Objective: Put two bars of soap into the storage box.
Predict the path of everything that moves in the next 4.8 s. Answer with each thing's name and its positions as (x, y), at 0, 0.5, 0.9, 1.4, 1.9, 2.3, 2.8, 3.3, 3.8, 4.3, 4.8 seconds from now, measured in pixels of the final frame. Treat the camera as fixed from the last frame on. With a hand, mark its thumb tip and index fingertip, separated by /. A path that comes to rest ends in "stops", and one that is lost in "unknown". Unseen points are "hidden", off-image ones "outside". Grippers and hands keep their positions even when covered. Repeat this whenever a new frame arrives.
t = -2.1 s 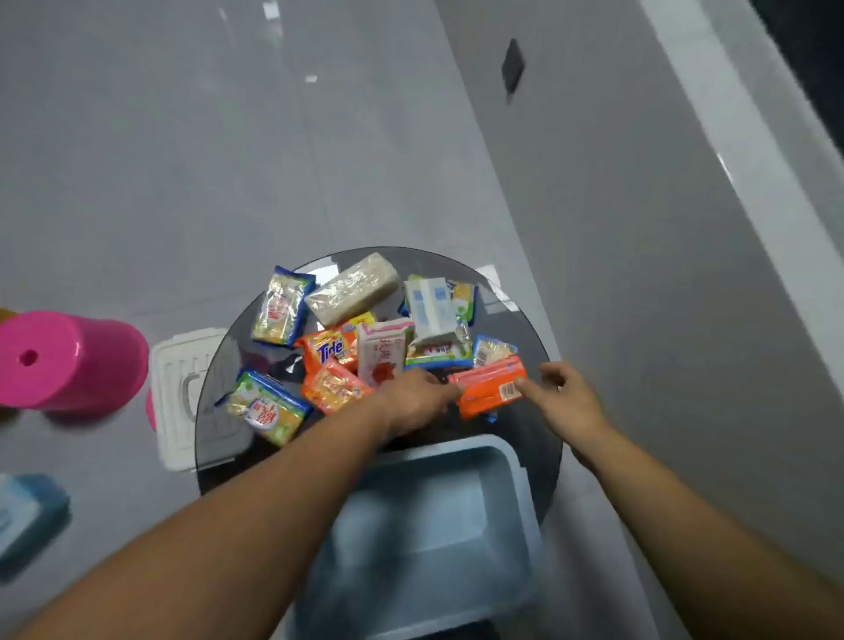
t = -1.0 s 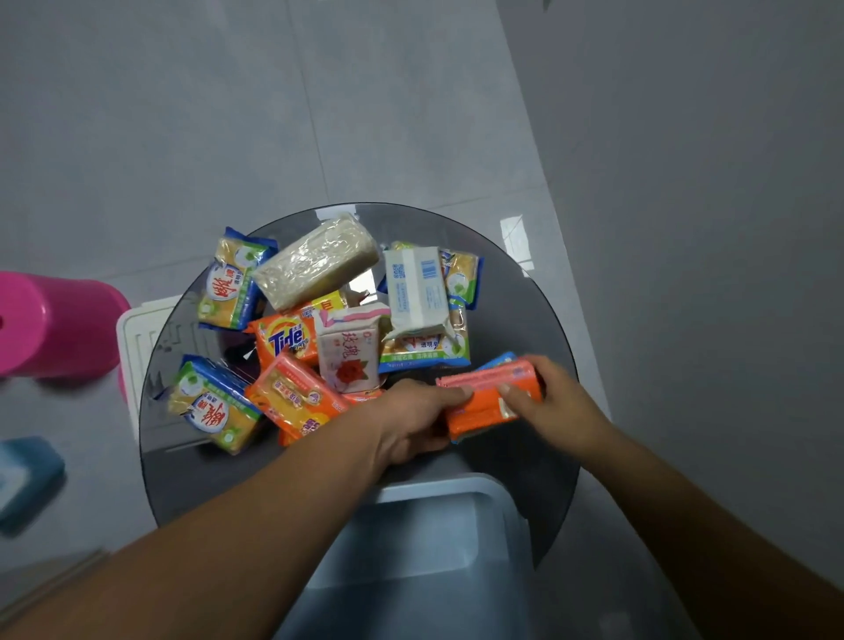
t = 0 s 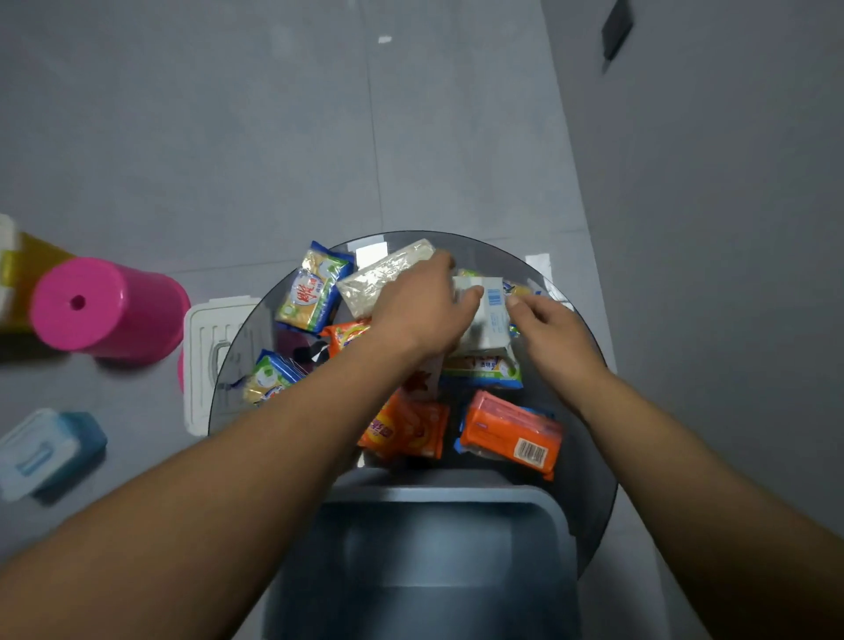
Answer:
orange soap pack with barcode: (512, 434) (512, 434) (512, 434) (512, 434) (512, 434) (512, 434) (512, 434) (512, 434) (511, 429) (515, 445) (540, 574)
white soap pack with blue print: (483, 314) (477, 290) (276, 377) (280, 399) (295, 397) (303, 418) (280, 413) (357, 380) (391, 411) (377, 397) (297, 421)
yellow soap pack with blue and green edges: (273, 379) (273, 379) hidden hidden hidden hidden (233, 384) (412, 386) (454, 425) (444, 405) (360, 416)
left hand: (477, 284)/(453, 269) (466, 289)/(461, 268) (248, 380)/(241, 369) (253, 399)/(245, 412) (274, 388)/(265, 350) (280, 414)/(275, 408) (257, 408)/(258, 392) (330, 380)/(350, 367) (388, 414)/(401, 408) (369, 401)/(382, 388) (273, 444)/(300, 412)
right hand: (512, 297)/(498, 306) (511, 270)/(477, 279) (267, 335)/(249, 363) (234, 360)/(258, 377) (271, 434)/(279, 378) (295, 443)/(285, 394) (284, 419)/(259, 372) (530, 364)/(540, 358) (503, 440)/(532, 397) (520, 432)/(532, 407) (587, 520)/(564, 454)

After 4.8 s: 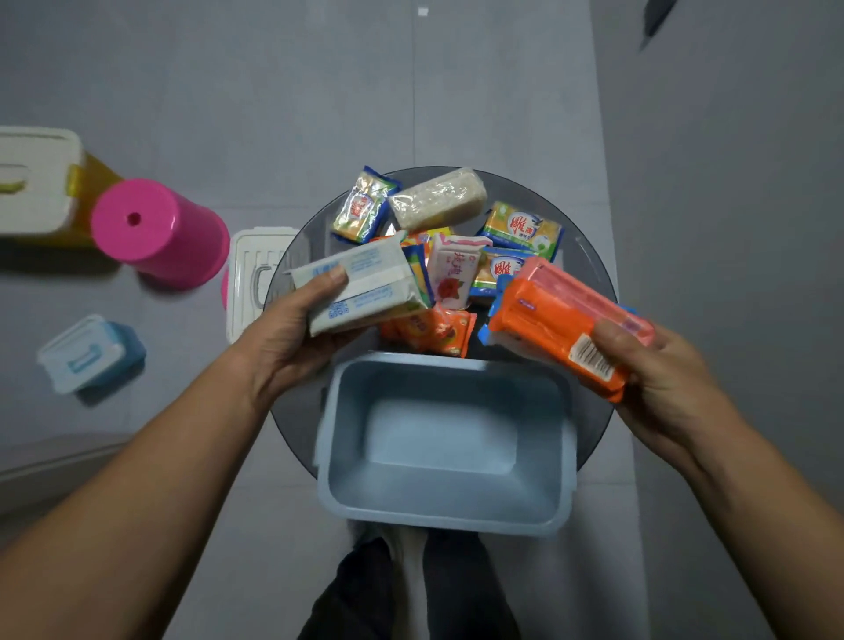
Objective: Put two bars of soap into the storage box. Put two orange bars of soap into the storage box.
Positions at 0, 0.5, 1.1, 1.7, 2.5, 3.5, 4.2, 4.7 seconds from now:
orange soap pack with barcode: (567, 327) (410, 413) (395, 399) stops
white soap pack with blue print: (359, 286) (329, 317) (331, 323) (320, 317) (425, 437) (414, 449) (388, 446) (388, 446)
yellow soap pack with blue and green edges: (417, 274) (381, 306) (385, 315) (384, 307) hidden hidden hidden hidden
orange soap pack with yellow label: (411, 325) (411, 325) (411, 325) (411, 325) (411, 325) (411, 325) (411, 325) (410, 305)
left hand: (352, 279)/(366, 271) (313, 311)/(333, 303) (321, 318)/(342, 312) (313, 312)/(331, 301) (360, 360)/(348, 337) (352, 345)/(369, 349) (358, 328)/(367, 339) (404, 283)/(384, 268)
right hand: (598, 337)/(580, 318) (416, 412)/(433, 402) (406, 392)/(425, 388) (448, 374)/(447, 392) (444, 434)/(454, 409) (438, 454)/(454, 429) (414, 425)/(423, 421) (447, 292)/(461, 291)

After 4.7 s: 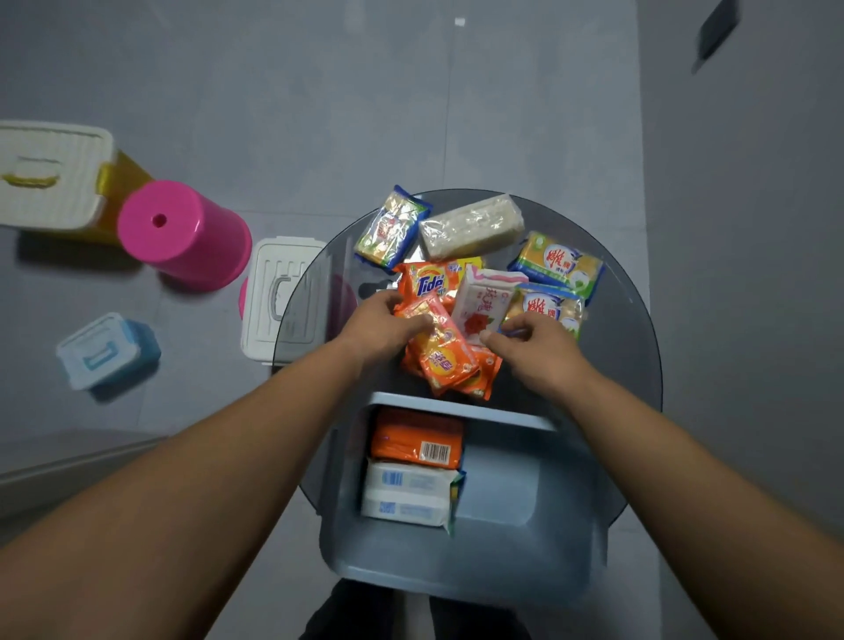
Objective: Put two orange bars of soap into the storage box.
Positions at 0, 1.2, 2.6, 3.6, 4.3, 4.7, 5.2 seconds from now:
orange soap pack with yellow label: (437, 342) (474, 310) (495, 453) (508, 469) (512, 468) stops
pink and white soap pack: (484, 305) (489, 267) hidden hidden hidden hidden hidden
left hand: (432, 316)/(410, 297) (489, 299)/(471, 262) (454, 435)/(454, 418) (492, 467)/(480, 455) (489, 448)/(477, 447) (486, 449)/(463, 458) (476, 446)/(474, 443)
right hand: (478, 331)/(492, 330) (514, 281)/(488, 284) (519, 449)/(514, 410) (541, 472)/(533, 447) (546, 470)/(531, 448) (547, 458)/(533, 441) (549, 460)/(521, 455)

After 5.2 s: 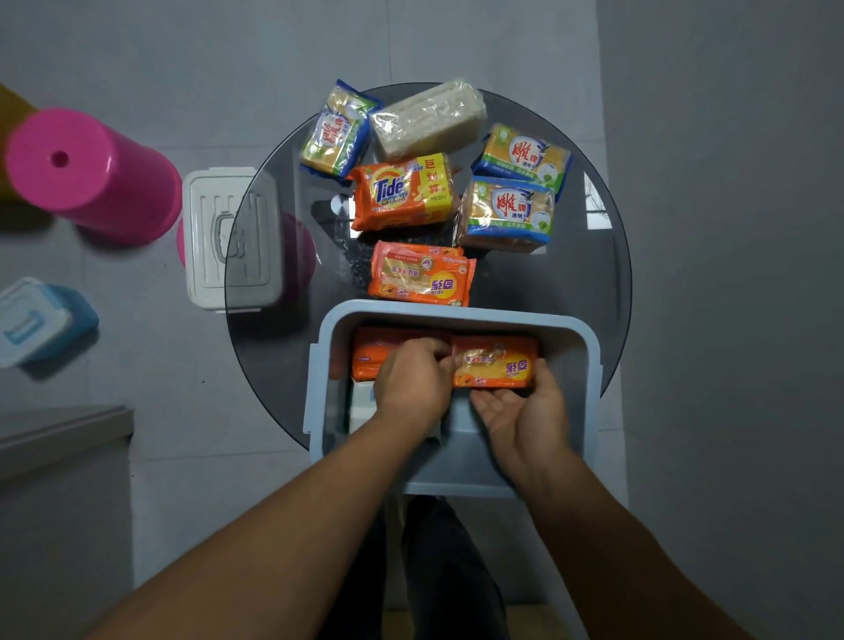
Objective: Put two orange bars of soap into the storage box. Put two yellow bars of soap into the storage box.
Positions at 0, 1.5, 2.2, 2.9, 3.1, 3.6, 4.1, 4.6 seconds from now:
yellow soap pack with blue edges: (339, 131) (336, 126) (310, 138) (549, 145) (536, 155) (532, 160) (571, 132) (539, 328)
yellow soap pack with blue edges: (524, 157) (524, 157) (524, 157) (528, 169) (529, 173) (532, 181) (569, 162) hidden
left hand: (456, 353)/(453, 352) (302, 115)/(293, 122) (288, 129)/(269, 129) (542, 118)/(511, 114) (528, 128)/(521, 121) (527, 127)/(506, 119) (561, 103)/(530, 77) (520, 332)/(488, 289)
right hand: (529, 356)/(500, 359) (308, 111)/(294, 128) (334, 99)/(311, 119) (589, 136)/(582, 147) (572, 151)/(568, 160) (558, 144)/(564, 159) (612, 113)/(613, 133) (602, 325)/(602, 327)

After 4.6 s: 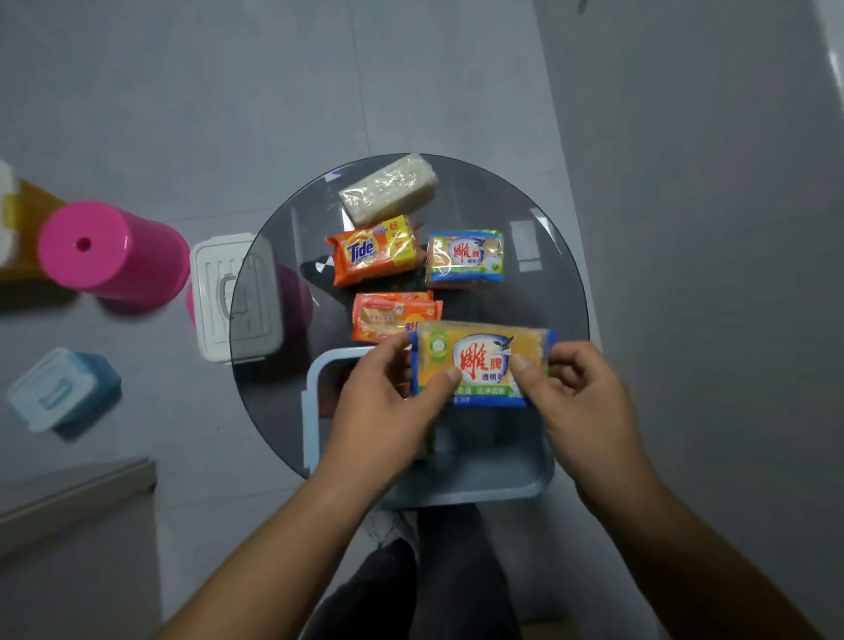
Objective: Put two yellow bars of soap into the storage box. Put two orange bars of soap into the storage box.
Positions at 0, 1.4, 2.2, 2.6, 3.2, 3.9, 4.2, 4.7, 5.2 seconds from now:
yellow soap pack with blue edges: (480, 364) (465, 432) stops
stacked pair of orange soap packs: (393, 317) (393, 317) (393, 317) (401, 323) (398, 314) (383, 286) (398, 310) (413, 401) (395, 386)
left hand: (456, 372)/(432, 339) (454, 442)/(417, 421) (370, 305)/(370, 329) (367, 319)/(357, 315) (368, 307)/(357, 303) (350, 283)/(348, 273) (357, 316)/(354, 294) (391, 407)/(391, 397) (371, 400)/(362, 395)
right hand: (515, 361)/(526, 360) (469, 437)/(489, 417) (470, 301)/(465, 311) (418, 311)/(431, 324) (411, 303)/(413, 309) (403, 278)/(403, 271) (429, 303)/(434, 283) (445, 398)/(446, 386) (423, 386)/(431, 374)

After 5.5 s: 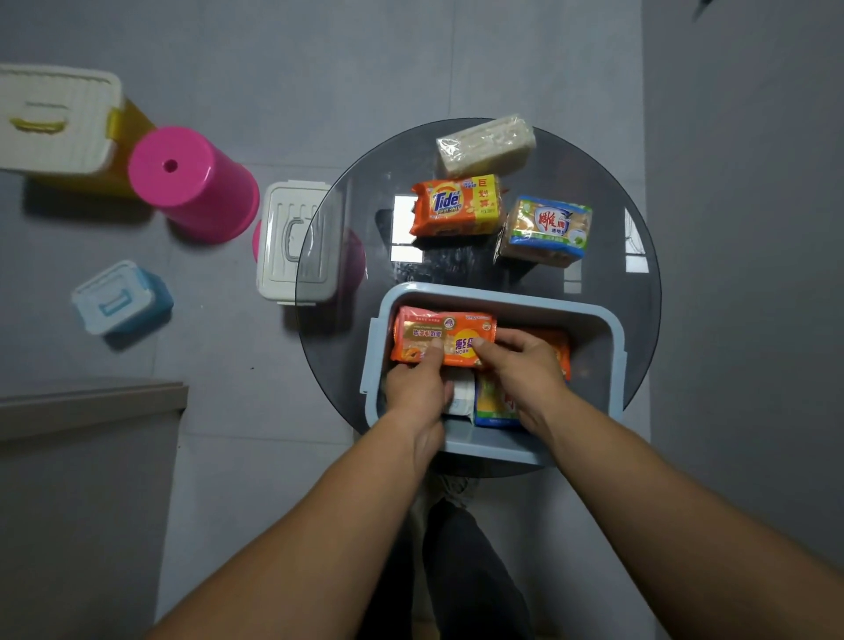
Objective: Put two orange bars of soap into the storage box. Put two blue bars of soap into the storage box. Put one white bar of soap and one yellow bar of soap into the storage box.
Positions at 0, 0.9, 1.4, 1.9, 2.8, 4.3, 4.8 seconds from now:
stacked pair of blue soap packs: (547, 230) (547, 227) (547, 236) (583, 217) (548, 360) (542, 348) (542, 348)
left hand: (437, 340)/(440, 344) (517, 220)/(504, 238) (538, 222)/(535, 229) (562, 183)/(577, 187) (522, 350)/(538, 351) (452, 207)/(426, 183) (454, 225)/(446, 184)
right hand: (472, 339)/(481, 331) (583, 210)/(593, 217) (570, 215)/(564, 230) (640, 200)/(621, 211) (605, 349)/(572, 370) (495, 167)/(516, 153) (485, 170)/(496, 122)

